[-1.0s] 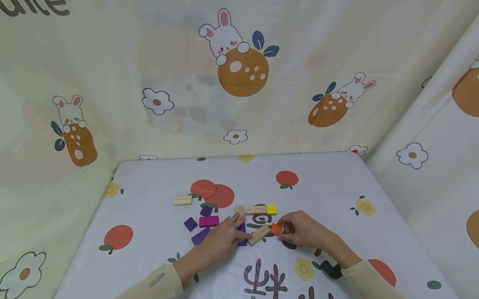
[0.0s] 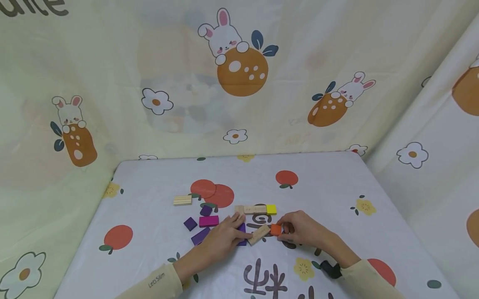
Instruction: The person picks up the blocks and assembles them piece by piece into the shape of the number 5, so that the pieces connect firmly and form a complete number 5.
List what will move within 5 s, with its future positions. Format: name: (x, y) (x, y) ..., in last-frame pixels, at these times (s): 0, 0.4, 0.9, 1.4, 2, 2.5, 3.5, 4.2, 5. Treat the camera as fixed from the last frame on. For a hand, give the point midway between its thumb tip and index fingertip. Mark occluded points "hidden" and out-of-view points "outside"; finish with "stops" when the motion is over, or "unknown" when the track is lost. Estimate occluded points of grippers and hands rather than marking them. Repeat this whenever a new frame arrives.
right hand: (283, 230) (283, 230) (283, 229) (283, 220) (280, 214) stops

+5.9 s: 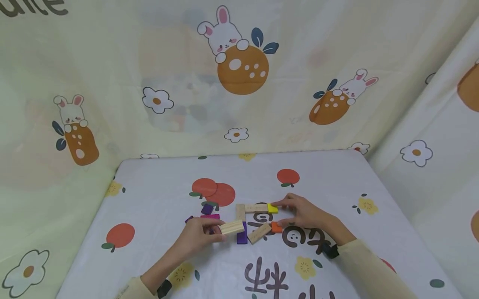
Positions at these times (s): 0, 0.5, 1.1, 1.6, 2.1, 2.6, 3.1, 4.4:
striped wooden block: (232, 228) (244, 263) (248, 265) (249, 266) (256, 267) (269, 258) (275, 251) (277, 244)
left hand: (233, 229) (246, 259) (249, 263) (252, 263) (259, 264) (273, 259) (279, 252) (281, 245)

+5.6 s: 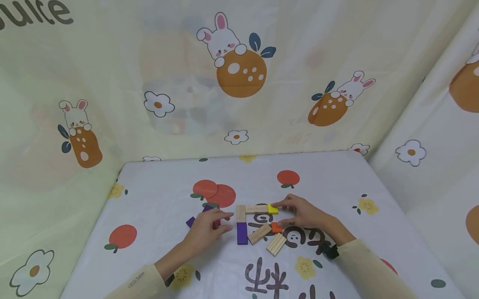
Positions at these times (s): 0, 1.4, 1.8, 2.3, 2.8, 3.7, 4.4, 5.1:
long purple block: hidden (205, 235) (207, 232) (235, 264) (242, 269) (254, 270) (262, 269) (263, 266)
left hand: (241, 219) (210, 239) (213, 236) (238, 264) (244, 268) (254, 269) (263, 267) (266, 263)

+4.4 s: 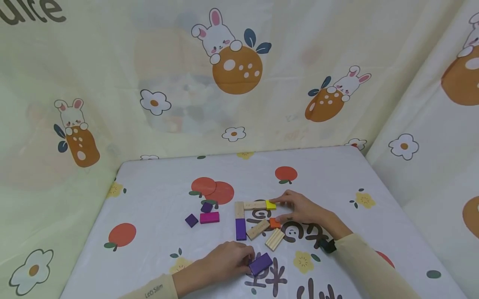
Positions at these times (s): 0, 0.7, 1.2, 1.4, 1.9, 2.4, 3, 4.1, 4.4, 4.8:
left hand: (262, 262) (264, 258) (267, 257) (269, 257) (269, 257) (263, 252) (225, 220) (203, 218) (205, 217) (212, 218)

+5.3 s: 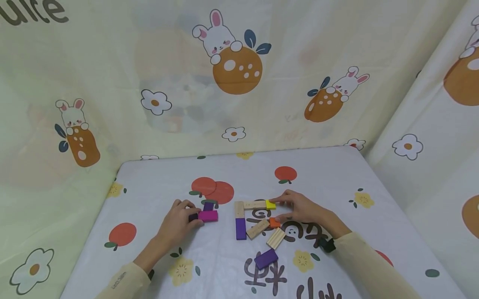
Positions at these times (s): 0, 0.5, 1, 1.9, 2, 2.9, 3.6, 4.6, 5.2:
magenta block: (208, 216) (213, 220) (222, 248) (233, 264) (234, 264) (245, 266) (246, 269) stops
left hand: (211, 215) (215, 219) (226, 243) (236, 256) (238, 257) (246, 262) (249, 263) (277, 242) (281, 243)

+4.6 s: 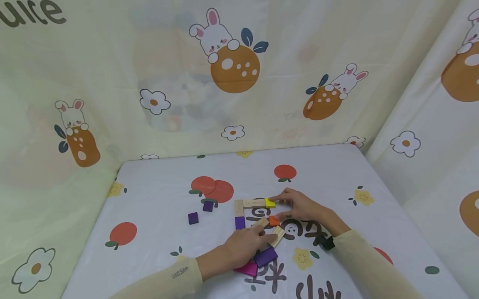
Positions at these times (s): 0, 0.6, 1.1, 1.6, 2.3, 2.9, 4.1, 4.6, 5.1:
small dark purple cube: (193, 218) (193, 218) (193, 218) (193, 218) (193, 218) (193, 218) (193, 217) (198, 219) (215, 241)
left hand: (276, 240) (281, 241) (276, 247) (274, 256) (257, 261) (254, 265) (204, 215) (209, 217) (225, 239)

